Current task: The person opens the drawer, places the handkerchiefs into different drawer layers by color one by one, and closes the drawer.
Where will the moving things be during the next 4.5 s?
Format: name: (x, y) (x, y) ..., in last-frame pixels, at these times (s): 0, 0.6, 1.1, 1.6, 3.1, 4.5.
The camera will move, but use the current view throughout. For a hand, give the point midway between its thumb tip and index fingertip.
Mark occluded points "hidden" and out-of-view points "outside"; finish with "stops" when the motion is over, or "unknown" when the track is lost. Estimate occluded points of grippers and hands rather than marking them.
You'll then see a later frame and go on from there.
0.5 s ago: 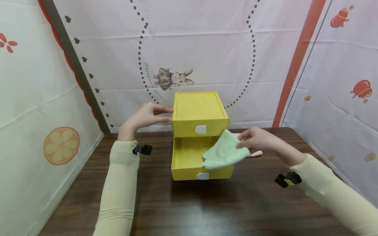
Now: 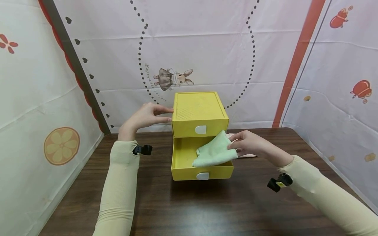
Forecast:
light green handkerchief: (216, 152) (212, 154) (213, 154) (209, 154) (203, 154) (201, 155)
right hand: (225, 146) (220, 149) (223, 149) (220, 150) (216, 150) (216, 146)

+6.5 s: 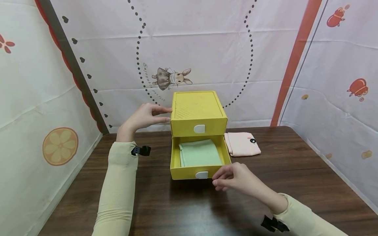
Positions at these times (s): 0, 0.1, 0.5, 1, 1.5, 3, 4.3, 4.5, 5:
yellow drawer with white tab: (201, 167) (201, 167) (201, 167) (201, 166) (201, 165) (200, 152) (199, 145) stops
right hand: (211, 183) (210, 185) (204, 188) (202, 185) (202, 182) (201, 163) (200, 152) (199, 151) (199, 149)

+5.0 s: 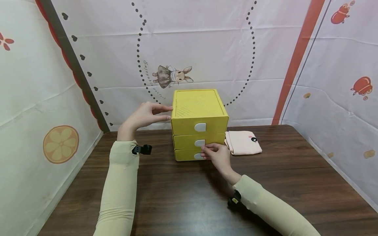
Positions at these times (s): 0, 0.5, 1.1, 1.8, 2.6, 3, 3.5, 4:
right hand: (200, 147) (200, 147) (203, 153) (201, 159) (200, 162) (201, 165) (203, 171) (204, 175)

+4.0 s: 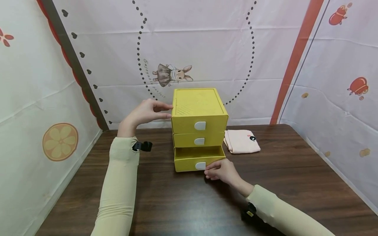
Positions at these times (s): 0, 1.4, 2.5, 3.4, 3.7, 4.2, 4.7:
yellow drawer with white tab: (200, 159) (200, 162) (201, 165) (200, 169) stops
right hand: (203, 173) (202, 174) (203, 181) (203, 188) (203, 188) (203, 189) (203, 192)

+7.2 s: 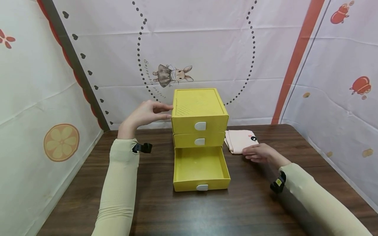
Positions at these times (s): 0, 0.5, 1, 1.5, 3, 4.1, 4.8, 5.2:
pale pink handkerchief: (242, 141) (242, 141) (242, 141) (242, 142) (242, 141) (243, 140) (247, 143) (251, 145)
right hand: (242, 150) (251, 140) (255, 139) (253, 140) (249, 139) (254, 135) (255, 136) (257, 137)

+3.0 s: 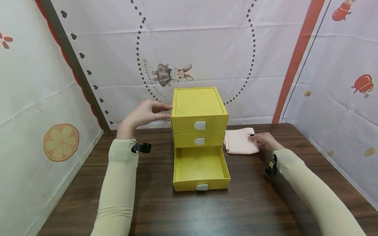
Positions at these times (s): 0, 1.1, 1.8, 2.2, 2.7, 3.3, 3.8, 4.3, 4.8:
pale pink handkerchief: (242, 141) (243, 140) (247, 142) (251, 145) (251, 146) (247, 150) (239, 153) (224, 154) (216, 154)
right hand: (250, 138) (254, 135) (255, 135) (258, 136) (258, 137) (255, 139) (245, 141) (228, 143) (218, 143)

